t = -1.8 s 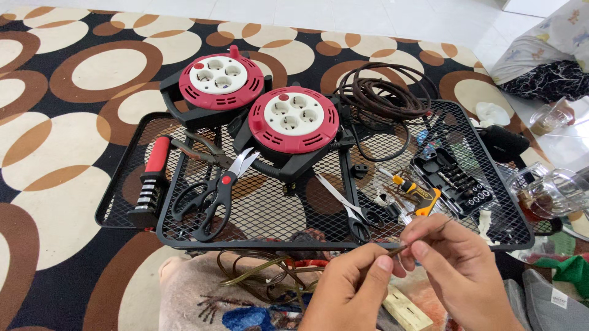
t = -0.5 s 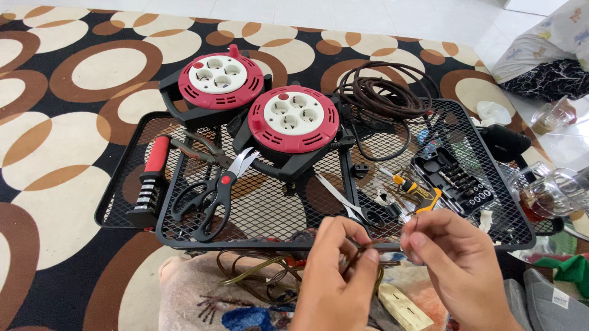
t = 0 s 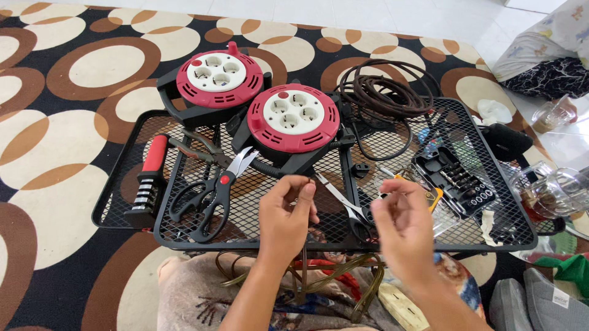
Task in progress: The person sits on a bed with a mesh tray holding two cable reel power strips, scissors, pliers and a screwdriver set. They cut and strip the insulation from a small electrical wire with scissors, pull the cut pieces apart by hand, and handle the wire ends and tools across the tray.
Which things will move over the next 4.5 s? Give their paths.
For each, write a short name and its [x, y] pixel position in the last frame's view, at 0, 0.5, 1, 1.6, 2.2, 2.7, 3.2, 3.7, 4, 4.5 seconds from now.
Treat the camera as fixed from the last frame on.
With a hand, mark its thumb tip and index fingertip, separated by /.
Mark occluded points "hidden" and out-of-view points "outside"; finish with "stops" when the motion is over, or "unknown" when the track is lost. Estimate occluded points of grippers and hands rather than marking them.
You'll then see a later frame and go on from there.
brown electrical wire: [305, 257] [310, 260] [309, 259] [311, 261] [311, 269] [317, 245] [320, 245] [354, 264] [348, 268] [348, 266]
black kitchen shears with red pivot: [219, 187] [219, 187] [219, 187] [219, 187] [219, 187] [222, 187] [260, 184] [357, 196] [358, 198] [354, 193]
left hand: [315, 184]/[315, 187] [319, 187]/[316, 192] [319, 187]/[316, 193] [322, 190]/[320, 199] [333, 203]/[328, 203] [232, 214]/[200, 187] [281, 214]/[284, 203] [361, 230]/[364, 227] [356, 233]/[365, 232] [338, 227]/[353, 217]
right hand: [373, 201]/[380, 185] [334, 218]/[339, 209] [334, 217]/[339, 212] [334, 217]/[339, 204] [341, 212]/[344, 207] [349, 207]/[352, 205] [354, 209]/[356, 208] [365, 210]/[365, 204] [361, 213]/[363, 204] [364, 209]/[366, 205]

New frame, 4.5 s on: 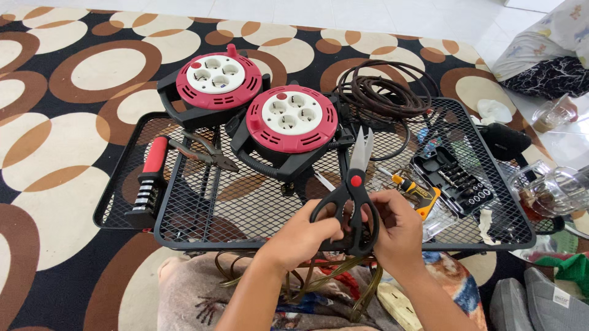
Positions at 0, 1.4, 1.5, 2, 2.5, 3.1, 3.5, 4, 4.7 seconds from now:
brown electrical wire: [348, 265] [410, 268] [409, 261] [409, 267] [407, 292] [404, 301] [405, 300] [403, 299] [388, 279]
black kitchen shears with red pivot: [353, 193] [323, 207] [323, 206] [314, 213] [317, 215] [319, 215] [319, 216] [320, 216] [262, 203]
left hand: [338, 226]/[352, 216] [372, 259]/[371, 243] [370, 258]/[361, 239] [367, 266]/[363, 246] [371, 276]/[369, 252] [371, 278]/[380, 259] [371, 276]/[379, 256] [370, 274]/[378, 259] [313, 237]/[308, 225]
right hand: [363, 208]/[365, 205] [430, 274]/[441, 208] [411, 271]/[412, 221] [390, 279]/[375, 269] [395, 296]/[385, 289] [391, 301]/[392, 296] [391, 296]/[392, 294] [392, 294]/[393, 292] [408, 266]/[414, 262]

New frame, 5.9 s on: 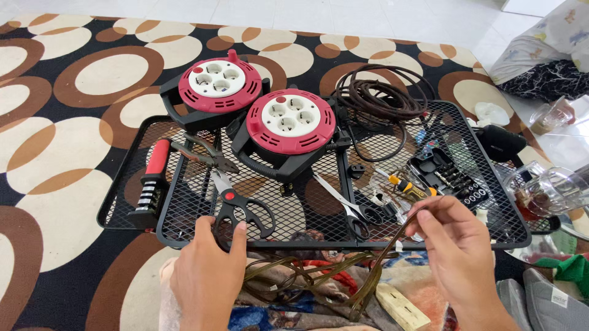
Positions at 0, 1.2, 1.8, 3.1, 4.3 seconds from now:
brown electrical wire: [387, 250] [375, 250] [331, 205] [316, 266] [314, 263]
left hand: [242, 228]/[213, 230] [372, 248]/[370, 251] [341, 203]/[335, 210] [320, 197]/[324, 207] [311, 190]/[319, 204]
right hand: [424, 215]/[419, 207] [390, 254]/[386, 241] [397, 242]/[398, 227] [327, 201]/[326, 193] [363, 232]/[358, 207]

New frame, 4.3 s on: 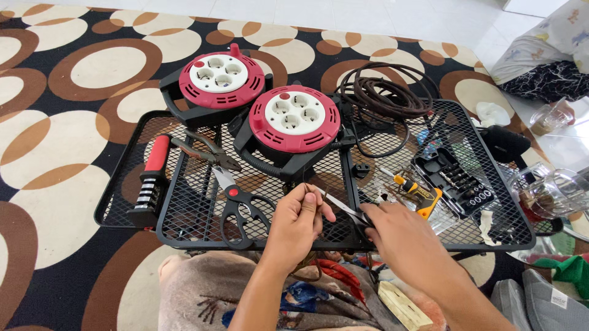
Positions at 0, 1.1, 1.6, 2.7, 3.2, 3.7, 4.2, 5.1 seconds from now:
slim black-handled scissors: [352, 212] [360, 208] [376, 211] [433, 256] [430, 255] [430, 248] [430, 241] [430, 241]
left hand: [314, 189]/[322, 204] [326, 197]/[332, 207] [332, 201]/[336, 207] [412, 214]/[410, 209] [413, 211]/[408, 209] [417, 221]/[415, 217] [419, 216]/[415, 214] [418, 215]/[416, 214]
right hand: [367, 232]/[362, 207] [366, 234]/[365, 209] [371, 240]/[372, 225] [434, 281]/[423, 271] [432, 280]/[418, 269] [432, 267]/[418, 260] [435, 259]/[418, 255] [437, 261]/[420, 256]

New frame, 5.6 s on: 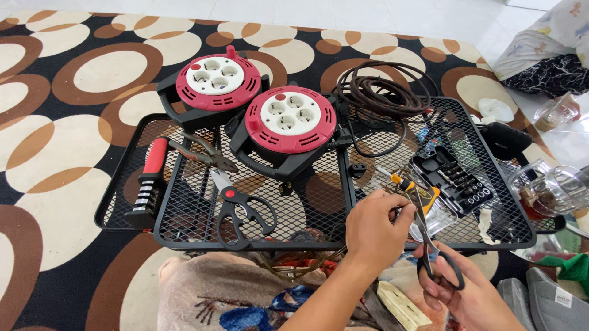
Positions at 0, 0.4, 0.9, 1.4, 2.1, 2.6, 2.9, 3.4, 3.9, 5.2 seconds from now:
brown electrical wire: [313, 264] [313, 264] [313, 264] [313, 264] [309, 267] [313, 247] [314, 253] [314, 257] [313, 263] [313, 267]
slim black-handled scissors: [427, 240] [429, 238] [427, 239] [428, 237] [435, 230] [361, 187] [353, 182] [359, 182] [372, 190] [372, 192]
left hand: [413, 208]/[409, 207] [414, 212]/[410, 211] [414, 212]/[410, 209] [414, 212]/[411, 210] [387, 198]/[389, 206] [312, 180]/[320, 174] [312, 181]/[323, 176] [315, 187]/[320, 186] [333, 197]/[333, 195] [333, 199]/[330, 205]
right hand: [438, 258]/[418, 256] [446, 252]/[418, 254] [439, 258]/[419, 256] [440, 256]/[421, 256] [436, 250]/[422, 241] [349, 219]/[352, 189] [347, 207]/[349, 181] [341, 201]/[349, 184] [342, 207]/[345, 188] [335, 216]/[336, 213]

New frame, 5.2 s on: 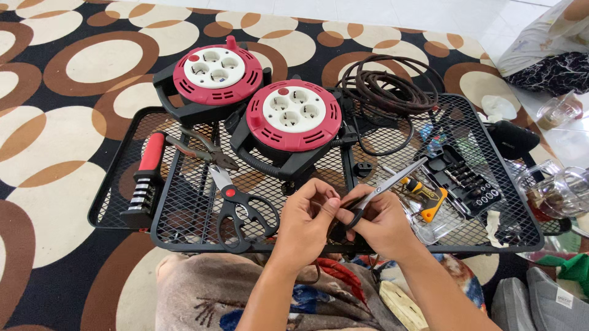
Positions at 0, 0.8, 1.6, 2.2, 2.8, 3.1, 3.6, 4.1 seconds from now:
slim black-handled scissors: [379, 189] [381, 189] [398, 184] [388, 183] [401, 193] [397, 195] [395, 198] [389, 192]
left hand: [339, 197]/[336, 203] [339, 198]/[336, 206] [291, 178]/[294, 180] [341, 199]/[336, 204] [335, 192]/[331, 201] [331, 189]/[327, 199] [322, 183]/[320, 195] [309, 178]/[307, 190]
right hand: [340, 214]/[341, 210] [341, 211]/[344, 207] [361, 191]/[366, 190] [351, 206]/[352, 195] [354, 204]/[363, 201] [351, 207]/[361, 202] [350, 210]/[360, 205] [348, 211]/[353, 206]

